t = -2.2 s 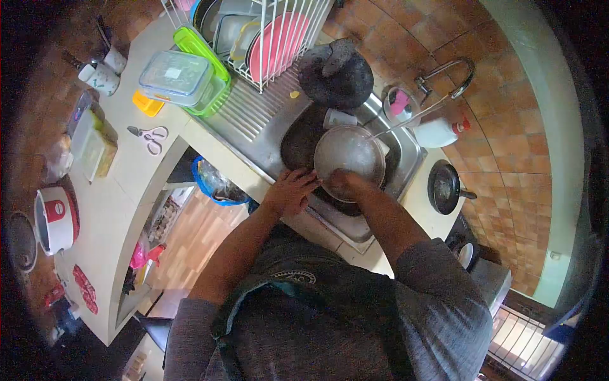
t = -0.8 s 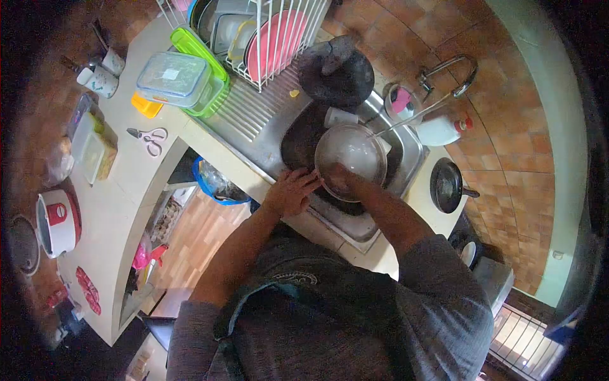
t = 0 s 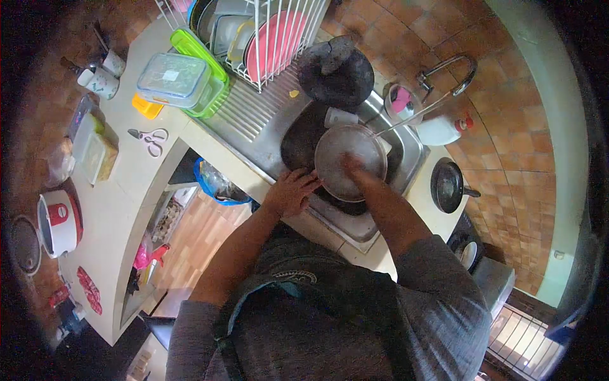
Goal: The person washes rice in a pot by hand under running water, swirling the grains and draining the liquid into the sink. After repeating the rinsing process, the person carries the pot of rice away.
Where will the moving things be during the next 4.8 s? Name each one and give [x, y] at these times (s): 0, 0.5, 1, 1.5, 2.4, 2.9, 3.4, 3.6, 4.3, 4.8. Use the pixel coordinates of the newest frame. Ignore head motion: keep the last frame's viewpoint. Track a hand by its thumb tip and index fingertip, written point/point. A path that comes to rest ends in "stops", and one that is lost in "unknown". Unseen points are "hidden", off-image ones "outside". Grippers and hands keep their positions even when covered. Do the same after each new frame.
right hand: [335, 157]/[340, 152] [339, 171]/[338, 168] [338, 167]/[335, 160] [338, 182]/[338, 177] [350, 192]/[349, 186] [346, 183]/[343, 173] [328, 164]/[330, 159] [326, 170]/[326, 167] [348, 177]/[343, 176] [339, 174]/[335, 170]

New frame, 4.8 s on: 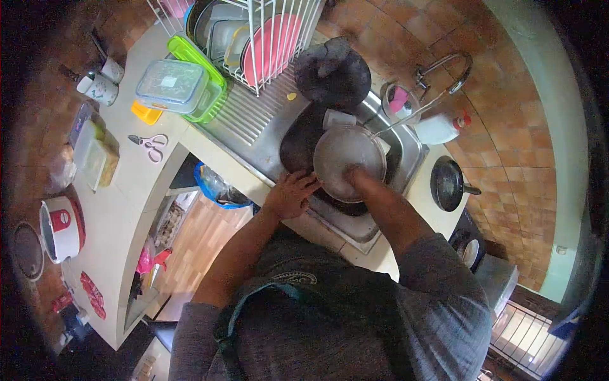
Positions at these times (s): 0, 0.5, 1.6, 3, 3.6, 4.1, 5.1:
right hand: [339, 175]/[335, 172] [342, 171]/[336, 166] [333, 175]/[326, 171] [340, 174]/[332, 173] [342, 160]/[334, 160] [327, 162]/[319, 163] [342, 159]/[340, 153]

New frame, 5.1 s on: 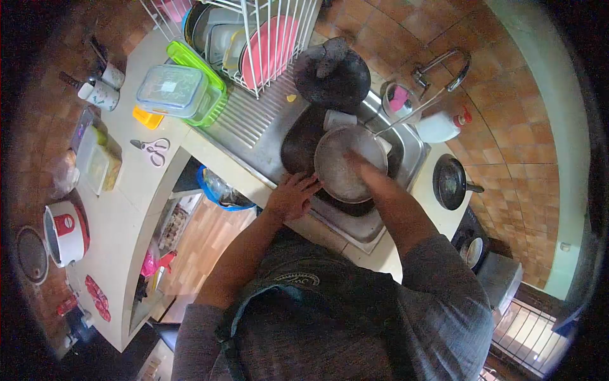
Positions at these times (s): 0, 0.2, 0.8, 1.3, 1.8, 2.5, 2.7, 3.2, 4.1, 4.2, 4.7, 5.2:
right hand: [345, 159]/[342, 153] [346, 164]/[344, 157] [339, 166]/[337, 160] [341, 152]/[339, 148] [329, 156]/[326, 152] [347, 166]/[344, 163] [343, 159]/[339, 157] [341, 164]/[336, 162] [342, 162]/[341, 160] [337, 157]/[336, 153] [340, 173]/[340, 169] [342, 166]/[340, 164]

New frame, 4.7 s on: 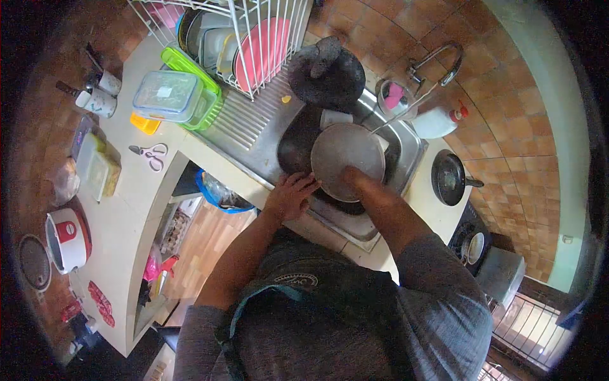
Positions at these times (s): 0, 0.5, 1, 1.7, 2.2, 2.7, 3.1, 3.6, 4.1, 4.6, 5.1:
right hand: [338, 172]/[338, 168] [340, 165]/[338, 163] [328, 152]/[325, 153] [326, 157]/[323, 157] [337, 155]/[334, 155] [336, 153]/[332, 152] [338, 167]/[335, 165] [334, 169]/[330, 166] [339, 149]/[335, 148] [325, 144]/[319, 144] [325, 151]/[320, 149]

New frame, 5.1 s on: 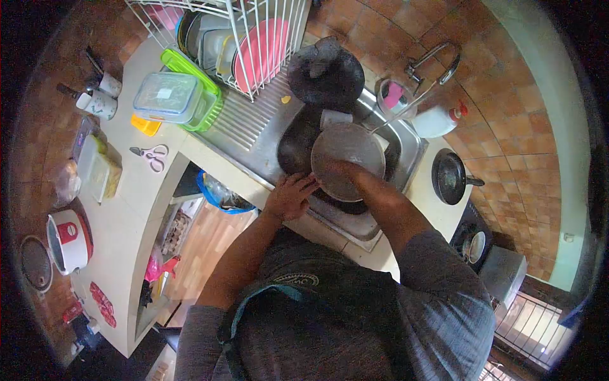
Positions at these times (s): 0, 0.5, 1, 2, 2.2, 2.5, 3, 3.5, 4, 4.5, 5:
right hand: [325, 151]/[321, 149] [337, 155]/[332, 152] [329, 151]/[325, 147] [337, 172]/[333, 167] [335, 160]/[331, 155] [334, 158]/[330, 153] [351, 144]/[352, 146] [366, 112]/[360, 124] [377, 106]/[368, 116] [378, 111]/[371, 119] [402, 97]/[396, 98]

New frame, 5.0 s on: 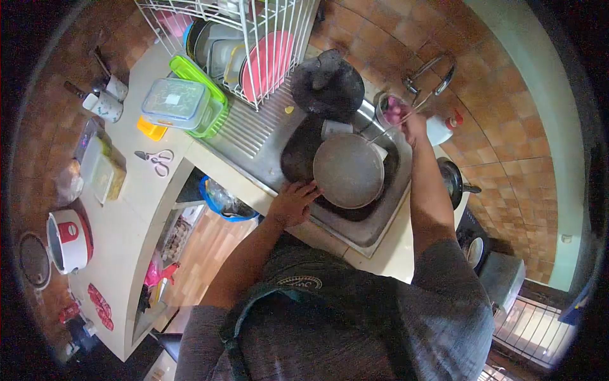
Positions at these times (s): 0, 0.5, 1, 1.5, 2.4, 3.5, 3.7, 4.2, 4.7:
left hand: [307, 208]/[319, 189] [307, 209]/[320, 190] [307, 210]/[320, 190] [306, 207]/[316, 187] [305, 207]/[309, 184] stops
right hand: [400, 107]/[394, 109] [433, 82]/[425, 75] [372, 180]/[381, 174] [375, 184]/[378, 177] [376, 178]/[378, 166] [372, 167]/[375, 155] [370, 167]/[373, 154] [375, 171]/[376, 156] [383, 175]/[387, 159]

